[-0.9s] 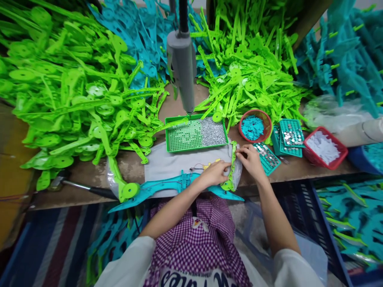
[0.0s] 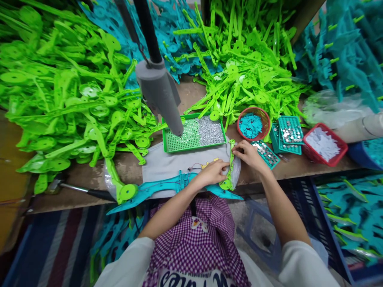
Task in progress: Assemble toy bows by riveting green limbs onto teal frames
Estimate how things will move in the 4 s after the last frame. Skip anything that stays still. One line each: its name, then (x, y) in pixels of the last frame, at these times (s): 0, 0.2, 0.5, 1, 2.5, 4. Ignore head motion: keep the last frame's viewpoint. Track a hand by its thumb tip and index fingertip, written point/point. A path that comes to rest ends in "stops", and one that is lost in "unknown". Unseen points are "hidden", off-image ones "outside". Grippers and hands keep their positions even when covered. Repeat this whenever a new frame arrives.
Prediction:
left hand: (225, 178)/(231, 168) (225, 177)/(232, 169) (225, 176)/(233, 161) (225, 177)/(231, 163) (231, 162)/(235, 149) (232, 167)/(232, 154)

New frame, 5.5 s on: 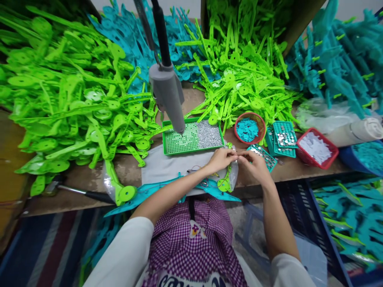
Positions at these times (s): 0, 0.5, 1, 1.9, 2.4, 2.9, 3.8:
left hand: (237, 157)/(238, 158) (237, 158)/(239, 158) (227, 156)/(230, 153) (227, 157)/(232, 153) (228, 161)/(230, 159) (232, 162)/(230, 156) (226, 156)/(234, 158)
right hand: (239, 157)/(238, 157) (240, 156)/(238, 156) (235, 155)/(234, 156) (233, 153)/(232, 155) (231, 154)/(232, 155) (230, 154)/(231, 154) (232, 161)/(232, 163)

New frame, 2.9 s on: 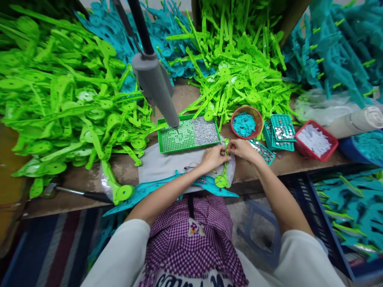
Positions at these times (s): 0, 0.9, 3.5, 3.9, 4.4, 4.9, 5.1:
left hand: (229, 158)/(227, 153) (222, 153)/(231, 153) (227, 151)/(229, 153) (227, 151)/(229, 152) (227, 153)/(230, 152) (227, 157)/(230, 152) (228, 157)/(231, 152)
right hand: (228, 150)/(228, 150) (229, 157)/(229, 159) (231, 154)/(231, 152) (233, 154)/(230, 152) (233, 158)/(226, 155) (236, 159)/(234, 152) (231, 159)/(233, 152)

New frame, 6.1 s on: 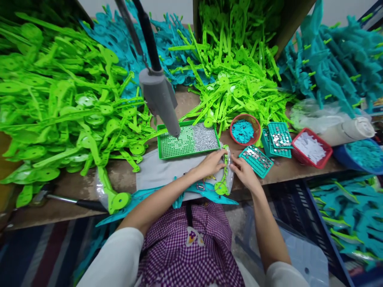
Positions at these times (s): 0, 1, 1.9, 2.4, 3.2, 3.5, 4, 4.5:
green bow limb cover half: hidden hidden hidden hidden hidden (244, 92) (234, 154) (214, 172)
left hand: (226, 165)/(230, 155) (228, 171)/(229, 153) (227, 175)/(229, 152) (212, 138)/(215, 132) (201, 122)/(200, 120) (202, 116)/(201, 115) (223, 145)/(225, 145) (226, 169)/(224, 169)
right hand: (231, 165)/(229, 156) (232, 158)/(230, 151) (232, 157)/(229, 149) (227, 146)/(222, 139) (246, 97)/(244, 95) (242, 95)/(244, 93) (235, 162)/(229, 156) (217, 195)/(204, 184)

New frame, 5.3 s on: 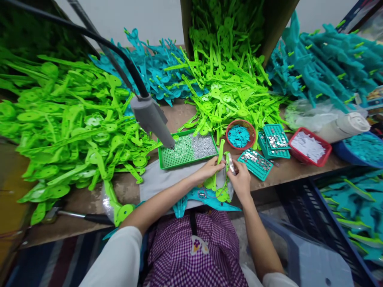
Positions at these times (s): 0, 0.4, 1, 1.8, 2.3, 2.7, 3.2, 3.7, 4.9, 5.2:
green bow limb cover half: (217, 165) (217, 166) (228, 180) (227, 180) (226, 179) (226, 179) (227, 180) (227, 178) (225, 175) (226, 174)
left hand: (227, 166)/(227, 162) (227, 165)/(227, 162) (232, 174)/(230, 169) (232, 173)/(225, 170) (231, 188)/(227, 182) (229, 190)/(229, 176) (229, 189)/(229, 175) (228, 192)/(230, 177) (227, 187)/(224, 179) (226, 187)/(224, 180)
right hand: (230, 170)/(233, 160) (230, 163)/(228, 162) (230, 163)/(228, 161) (229, 162)/(229, 157) (227, 162)/(226, 156) (228, 160)/(228, 152) (227, 158)/(227, 153) (226, 159)/(227, 153) (224, 155)/(224, 148) (223, 156)/(223, 149)

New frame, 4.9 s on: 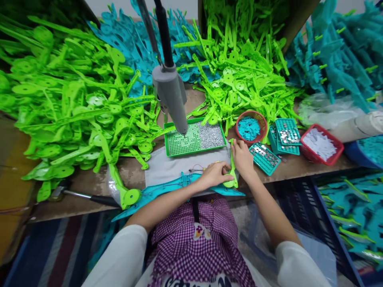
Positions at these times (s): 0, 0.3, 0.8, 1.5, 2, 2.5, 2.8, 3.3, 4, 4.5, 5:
grey electric screwdriver: (171, 96) (171, 96) (171, 96) (171, 96) (171, 96) (183, 112) (202, 113) (206, 113) (269, 118) (262, 115) (267, 112)
green bow limb cover half: (232, 167) (233, 166) (232, 165) (234, 166) (232, 167) (232, 158) (231, 153) (232, 154) (232, 165) stops
right hand: (233, 146)/(232, 140) (231, 147)/(231, 140) (235, 183)/(239, 185) (242, 165)/(239, 163) (232, 148)/(228, 141) (165, 113)/(171, 106) (192, 111)/(190, 115) (198, 109)/(195, 115) (268, 119)/(246, 118) (261, 112)/(248, 116) (266, 112)/(249, 116)

